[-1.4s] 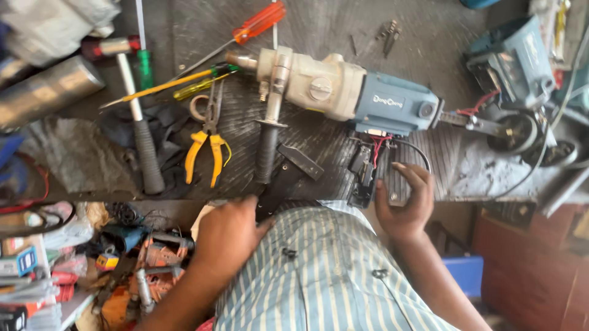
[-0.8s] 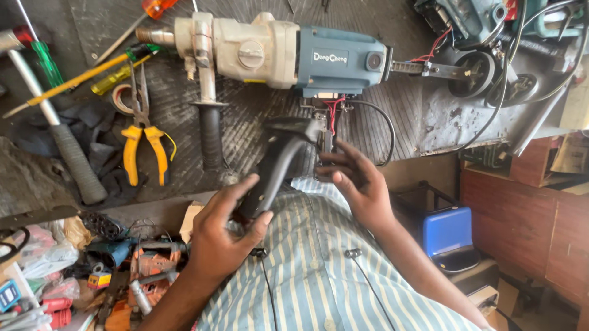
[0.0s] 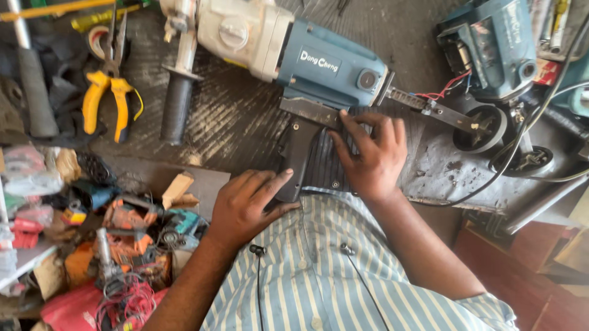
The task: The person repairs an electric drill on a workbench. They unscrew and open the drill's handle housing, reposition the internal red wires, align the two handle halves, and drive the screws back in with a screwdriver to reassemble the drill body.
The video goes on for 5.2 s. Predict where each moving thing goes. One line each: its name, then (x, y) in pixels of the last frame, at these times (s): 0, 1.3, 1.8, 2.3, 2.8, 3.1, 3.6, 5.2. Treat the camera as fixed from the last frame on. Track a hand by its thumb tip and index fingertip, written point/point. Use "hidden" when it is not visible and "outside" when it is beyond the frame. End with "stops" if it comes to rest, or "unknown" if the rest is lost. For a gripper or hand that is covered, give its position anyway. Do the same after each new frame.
blue and grey DongCheng electric drill: (290, 53) (295, 55) (300, 52) (298, 50) (296, 53) (295, 54) (298, 56) (296, 64)
black plastic handle half: (298, 152) (298, 150) (298, 149) (300, 149) (300, 149) (298, 151) (311, 138) (309, 147)
left hand: (296, 208)/(288, 169) (288, 132)/(281, 120) (302, 161)/(280, 131) (292, 113)/(285, 89) (289, 110)/(282, 97) (297, 113)/(281, 102) (321, 174)/(281, 110) (313, 176)/(293, 133)
right hand: (336, 133)/(344, 112) (322, 129)/(320, 110) (321, 126)/(321, 111) (338, 129)/(342, 114) (332, 131)/(336, 113) (335, 133)/(337, 117) (356, 95)/(351, 74) unknown

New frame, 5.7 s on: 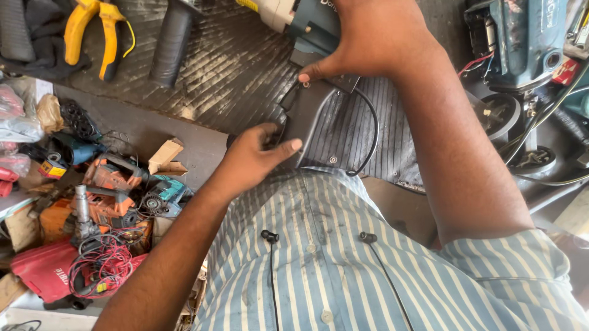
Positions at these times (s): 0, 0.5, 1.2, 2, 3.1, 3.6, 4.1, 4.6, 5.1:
blue and grey DongCheng electric drill: (311, 17) (301, 14) (282, 1) outside outside (289, 13) outside (325, 2) (326, 5)
black plastic handle half: (306, 112) (298, 115) (289, 116) (279, 121) (299, 110) (244, 128) (373, 38) (393, 7) outside
left hand: (303, 148)/(285, 135) (298, 134)/(292, 137) (293, 66)/(296, 60) (259, 61)/(267, 67) (299, 58)/(292, 48) (294, 57)/(292, 75) (320, 59)/outside outside (356, 16)/outside

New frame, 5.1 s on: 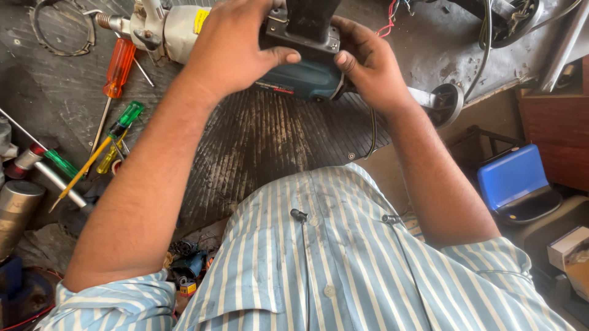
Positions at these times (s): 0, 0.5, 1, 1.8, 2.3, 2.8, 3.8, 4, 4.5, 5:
blue and grey DongCheng electric drill: (269, 70) (292, 74) (280, 81) (261, 64) (271, 57) (305, 75) (299, 73) (312, 80) (291, 78) (293, 85)
black plastic handle half: (309, 20) (307, 26) (308, 37) outside (324, 2) (312, 1) (310, 25) (317, 49) (309, 49) (304, 68)
long screwdriver with red-orange handle: (113, 90) (113, 90) (113, 90) (114, 83) outside (290, 43) outside (359, 7) (348, 12) (334, 17)
right hand: (332, 61)/(330, 15) (323, 49)/(333, 12) (321, 70)/(341, 29) (309, 71)/(315, 39) (324, 71)/(344, 34) (330, 75)/(346, 34) (330, 78)/(345, 37) (327, 81)/(342, 41) (327, 85)/(343, 41) (325, 97)/(340, 49)

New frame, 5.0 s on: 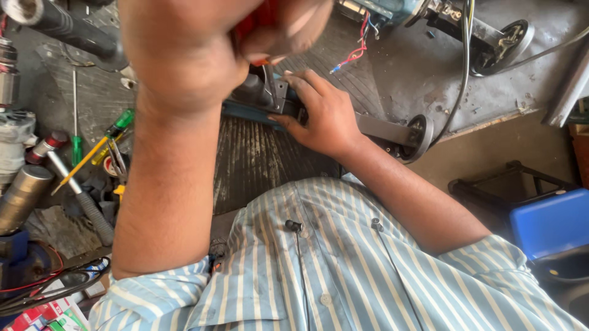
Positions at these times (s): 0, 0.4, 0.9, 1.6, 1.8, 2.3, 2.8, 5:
blue and grey DongCheng electric drill: (239, 106) (299, 121) (158, 61) (225, 92) (222, 101) (185, 123) (179, 134) (215, 102)
black plastic handle half: (250, 90) hidden hidden (245, 105) (238, 123) (216, 163) (207, 176) (252, 170)
long screwdriver with red-orange handle: (206, 47) (177, 52) (158, 112) (144, 155) (142, 163) (141, 148) stops
right hand: (274, 119)/(287, 74) (287, 124)/(289, 91) (286, 121)/(285, 87) (278, 131)/(283, 88) (269, 148)/(273, 89) (234, 197)/(222, 179) (226, 195)/(223, 187) (235, 190)/(267, 169)

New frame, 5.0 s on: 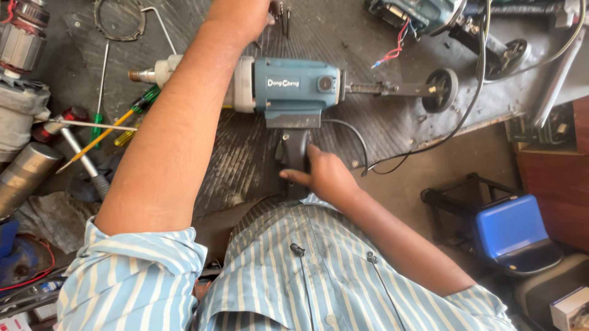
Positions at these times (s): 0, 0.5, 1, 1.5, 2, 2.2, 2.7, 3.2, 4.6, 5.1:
long screwdriver with red-orange handle: (115, 127) (115, 127) (115, 127) (115, 127) (115, 127) (115, 127) (115, 127) (115, 127) (158, 139) (96, 119)
small dark screw: hidden hidden hidden (319, 146) (305, 181) (293, 183) (289, 186) hidden hidden hidden
right hand: (280, 174)/(307, 156) (328, 163)/(338, 151) (348, 109)/(347, 104) (324, 152)/(323, 137) (316, 187)/(313, 179) (321, 193)/(319, 188) (316, 189)/(317, 187) (308, 190)/(309, 183) (334, 180)/(328, 202) (324, 192)/(326, 196)

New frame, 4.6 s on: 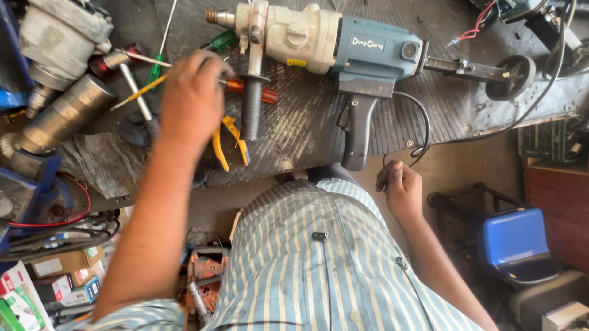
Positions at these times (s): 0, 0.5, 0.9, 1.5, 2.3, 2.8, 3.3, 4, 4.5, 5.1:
blue and grey DongCheng electric drill: (345, 44) (345, 44) (337, 48) (329, 47) (329, 47) (359, 53) (344, 51) (319, 42) (319, 48) (320, 48)
black plastic handle half: (359, 129) (359, 129) (360, 130) (358, 119) (356, 120) (388, 129) (373, 119) (343, 128) stops
long screwdriver with red-orange handle: (233, 85) (170, 54) (274, 159) (350, 182) (380, 186) (382, 211) (370, 209) (372, 194) (368, 217) (370, 222)
left hand: (227, 83)/(234, 71) (150, 38)/(148, 40) (317, 159)/(290, 117) (374, 179)/(419, 205) (416, 214)/(465, 208) (477, 223)/(451, 204) (433, 202)/(423, 198) (435, 202)/(427, 183) (425, 208)/(412, 194) (442, 246)/(419, 215)
right hand: (395, 154)/(380, 178) (382, 165)/(380, 171) (355, 173)/(372, 142) (353, 161)/(361, 127) (354, 166)/(358, 139) (383, 193)/(381, 182) (373, 175)/(374, 159) (350, 164)/(346, 174) (349, 166)/(349, 174) (349, 166)/(353, 179)

